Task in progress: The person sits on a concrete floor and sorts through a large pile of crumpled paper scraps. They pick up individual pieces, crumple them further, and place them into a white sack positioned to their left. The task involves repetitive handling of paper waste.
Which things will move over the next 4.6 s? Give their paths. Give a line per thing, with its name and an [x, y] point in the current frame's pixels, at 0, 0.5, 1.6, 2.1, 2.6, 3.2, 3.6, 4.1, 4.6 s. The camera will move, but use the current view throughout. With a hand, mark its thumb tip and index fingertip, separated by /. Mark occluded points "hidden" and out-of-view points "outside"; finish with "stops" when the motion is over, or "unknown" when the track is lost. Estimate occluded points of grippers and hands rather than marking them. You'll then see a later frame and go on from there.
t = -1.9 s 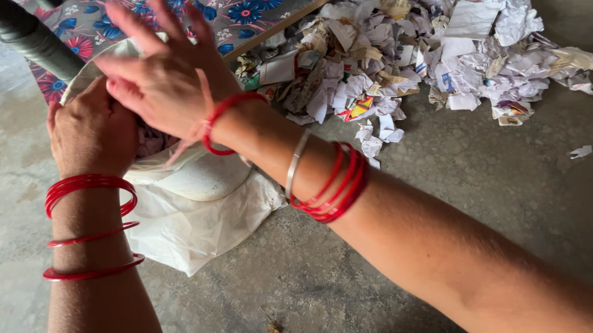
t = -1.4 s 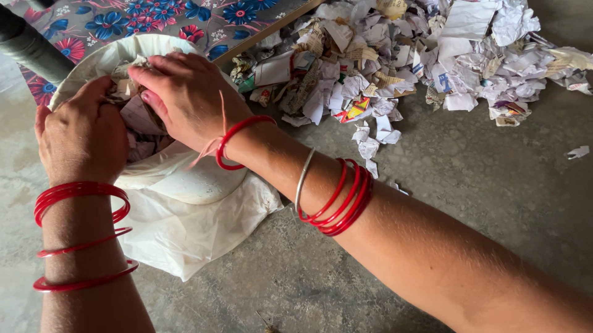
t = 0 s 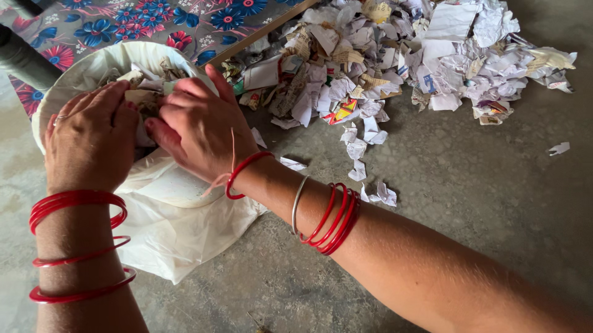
bunch of mixed crumpled paper scraps: [142, 98] [123, 106] [131, 104] [139, 100] [125, 98] [110, 113] [110, 113] [110, 113] hidden
left hand: [127, 101]/[123, 84] [116, 119]/[102, 103] [119, 119]/[117, 81] [124, 121]/[125, 88] [119, 117]/[106, 74] [113, 111]/[96, 72] [212, 113]/[195, 77] [322, 145]/[308, 119] [354, 164]/[332, 139]
right hand: [153, 126]/[171, 126] [151, 125]/[138, 110] [144, 141]/[149, 93] [137, 140]/[172, 120] [148, 127]/[148, 96] [170, 139]/[152, 107] [238, 140]/[232, 114] [340, 143]/[340, 119] [374, 171]/[392, 138]

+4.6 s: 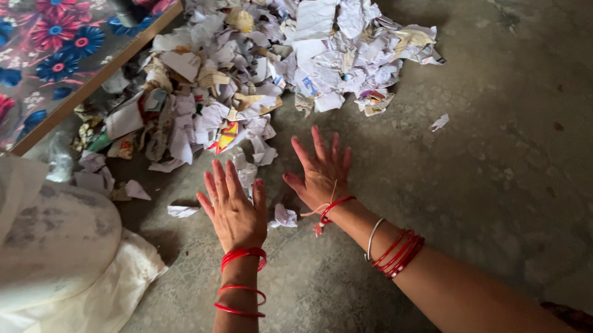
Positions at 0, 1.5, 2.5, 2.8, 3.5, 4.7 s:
handful of white paper scraps: [246, 168] [261, 149] [263, 149] [261, 144] [256, 154] [251, 158]
left hand: [258, 181]/[227, 161] [263, 164]/[234, 146] [266, 163]/[239, 148] [253, 165]/[226, 150] [176, 194]/[143, 191] [261, 173]/[203, 156]
right hand: [286, 178]/[294, 139] [270, 165]/[258, 133] [272, 166]/[262, 136] [271, 165]/[263, 132] [272, 234]/[256, 194] [263, 169]/[262, 134]

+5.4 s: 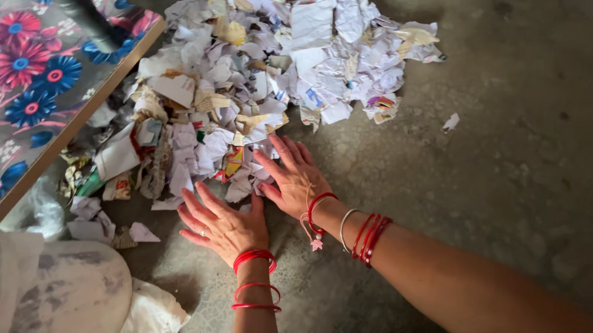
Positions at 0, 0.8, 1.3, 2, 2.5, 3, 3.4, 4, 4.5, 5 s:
handful of white paper scraps: [243, 180] [237, 185] [238, 186] [230, 197] [230, 203] [225, 208] [204, 205] [240, 208] [242, 205] [249, 202]
red and yellow wrapper scrap: [231, 163] [231, 163] [234, 160] hidden hidden hidden hidden [219, 189] stops
left hand: [259, 193]/[195, 183] [235, 204]/[171, 201] [240, 195]/[198, 182] [225, 209]/[205, 193] [212, 204]/[197, 193] [209, 202]/[214, 191] [180, 211]/[200, 193] [219, 189]/[227, 177] [237, 185]/[237, 166] [228, 185]/[247, 166]
right hand: [263, 187]/[259, 152] [256, 210]/[232, 164] [251, 203]/[220, 163] [259, 199]/[239, 178] [250, 226]/[218, 180] [219, 224]/[216, 207] [218, 250]/[192, 209] [234, 185]/[226, 169] [240, 186]/[221, 178] [239, 178]/[229, 154]

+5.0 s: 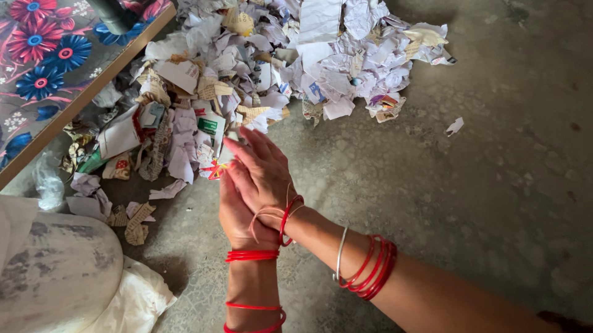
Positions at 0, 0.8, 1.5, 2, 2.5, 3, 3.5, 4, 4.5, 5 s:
handful of white paper scraps: [243, 189] [254, 186] [272, 177] [283, 171] [274, 180] [274, 180] hidden hidden hidden hidden
paper bunch with yellow-printed white card: [196, 132] [196, 132] [196, 132] [196, 132] [196, 132] [213, 124] [217, 125] [201, 121] [204, 141] [210, 147]
left hand: [224, 170]/[245, 153] [236, 169]/[236, 152] [227, 165]/[205, 154] [249, 160]/[199, 144] [256, 163]/[218, 136] [250, 155]/[202, 133] [240, 144]/[209, 119] [211, 143]/[197, 123] [207, 159]/[202, 165] [229, 159]/[195, 157]
right hand: [235, 164]/[227, 140] [248, 158]/[231, 150] [246, 171]/[239, 187] [260, 161]/[278, 179] [261, 178]/[275, 181] stops

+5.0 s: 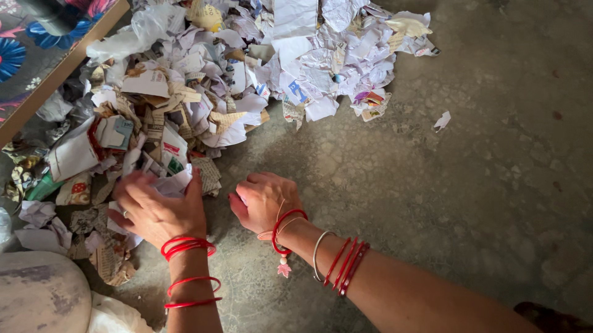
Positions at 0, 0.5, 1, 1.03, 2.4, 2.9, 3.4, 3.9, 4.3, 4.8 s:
handful of white paper scraps: hidden hidden hidden hidden [240, 200] [235, 200] [226, 200] [197, 202] [182, 220] [199, 192]
paper bunch with yellow-printed white card: [169, 166] [149, 155] [143, 161] [146, 162] [60, 200] [125, 233] [127, 247] [162, 240] [168, 241] [184, 207]
left hand: [195, 176]/[153, 179] [159, 180]/[142, 152] [152, 203]/[153, 166] [154, 202]/[157, 168] [99, 229]/[91, 214] [116, 249]/[104, 245] [121, 258]/[98, 253] [156, 238]/[141, 216] [176, 232]/[169, 210] [179, 209]/[175, 208]
right hand: [232, 196]/[248, 200] [233, 196]/[248, 199] [232, 196]/[248, 201] [232, 196]/[248, 200] [227, 196]/[243, 200] [225, 196]/[241, 199] [208, 181]/[217, 179] [180, 179]/[176, 176] [160, 189]/[156, 173] [161, 209]/[175, 179]

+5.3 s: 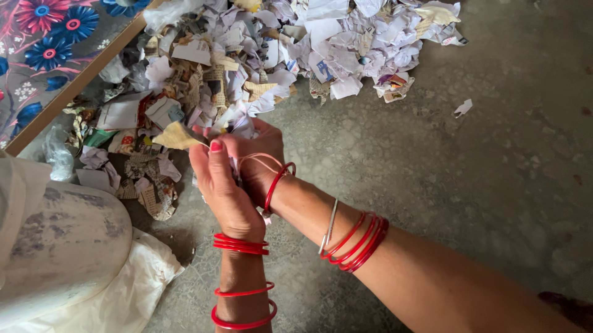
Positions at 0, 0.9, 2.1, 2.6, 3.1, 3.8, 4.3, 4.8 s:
handful of white paper scraps: [238, 153] [236, 151] [208, 156] [169, 155] outside outside outside outside
paper bunch with yellow-printed white card: [227, 139] [225, 146] [204, 162] [166, 167] outside outside outside outside
left hand: [217, 144]/[215, 129] [210, 147]/[193, 124] [103, 168]/[113, 130] outside outside outside outside outside
right hand: [212, 134]/[216, 134] [221, 124]/[216, 129] [177, 122]/[181, 129] [122, 113]/[133, 113] outside outside outside outside

